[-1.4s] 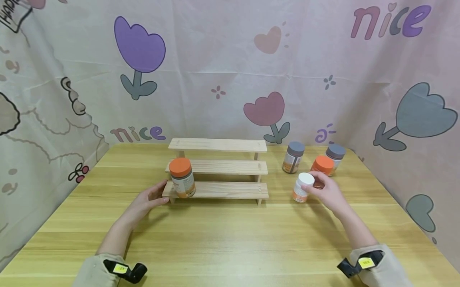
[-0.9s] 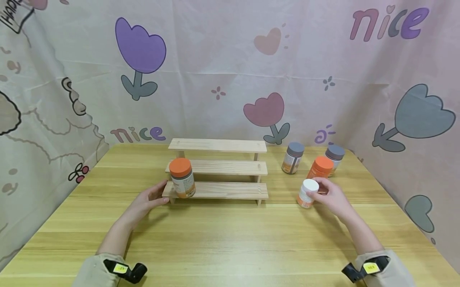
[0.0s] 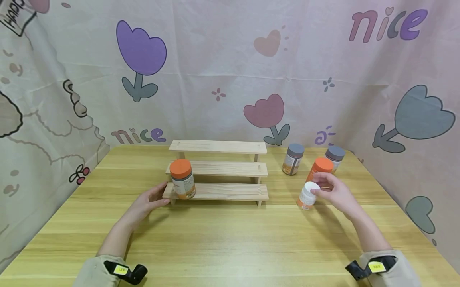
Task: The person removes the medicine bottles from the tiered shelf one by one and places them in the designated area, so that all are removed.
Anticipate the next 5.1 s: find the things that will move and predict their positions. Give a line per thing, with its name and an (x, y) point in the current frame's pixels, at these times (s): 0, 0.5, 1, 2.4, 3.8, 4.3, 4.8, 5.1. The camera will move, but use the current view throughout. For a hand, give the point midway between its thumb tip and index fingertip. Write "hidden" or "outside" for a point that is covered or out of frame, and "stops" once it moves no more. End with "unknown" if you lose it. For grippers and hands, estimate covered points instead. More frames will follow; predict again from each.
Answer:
orange-capped bottle with white label: (183, 179) (183, 179) (183, 179) (183, 179) (183, 179) (185, 183) (197, 185) (207, 185)
right hand: (310, 184) (304, 173) (284, 165) (203, 170) (172, 174) (174, 178) (188, 179) (198, 179)

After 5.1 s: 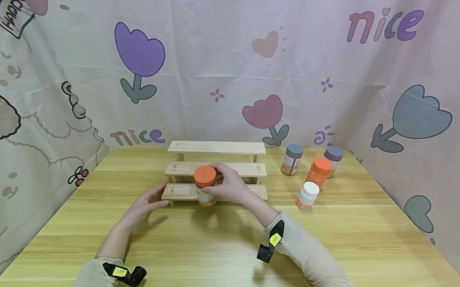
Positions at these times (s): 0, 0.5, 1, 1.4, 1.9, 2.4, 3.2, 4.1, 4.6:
orange-capped bottle with white label: (206, 186) (228, 186) (254, 183) (275, 177) (301, 167) (324, 167) (357, 181) (356, 192) hidden
right hand: (197, 180) (221, 179) (249, 175) (273, 169) (301, 159) (327, 158) (362, 172) (360, 185) unknown

